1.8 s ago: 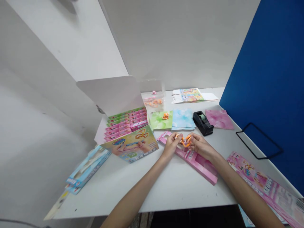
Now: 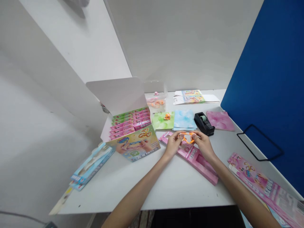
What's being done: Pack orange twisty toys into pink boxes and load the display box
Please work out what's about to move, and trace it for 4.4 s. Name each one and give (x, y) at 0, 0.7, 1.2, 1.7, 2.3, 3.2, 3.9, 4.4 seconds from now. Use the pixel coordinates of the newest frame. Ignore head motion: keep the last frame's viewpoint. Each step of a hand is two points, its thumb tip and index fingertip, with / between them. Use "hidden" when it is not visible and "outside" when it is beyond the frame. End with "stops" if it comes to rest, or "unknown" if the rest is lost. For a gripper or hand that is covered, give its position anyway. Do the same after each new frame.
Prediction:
right hand: (191, 134)/(189, 134) (193, 132)/(190, 132) (188, 140)/(190, 133) (189, 137)/(191, 134) (191, 134)/(189, 136) (191, 135)/(190, 136) (187, 141)/(188, 139) (187, 141)/(189, 142)

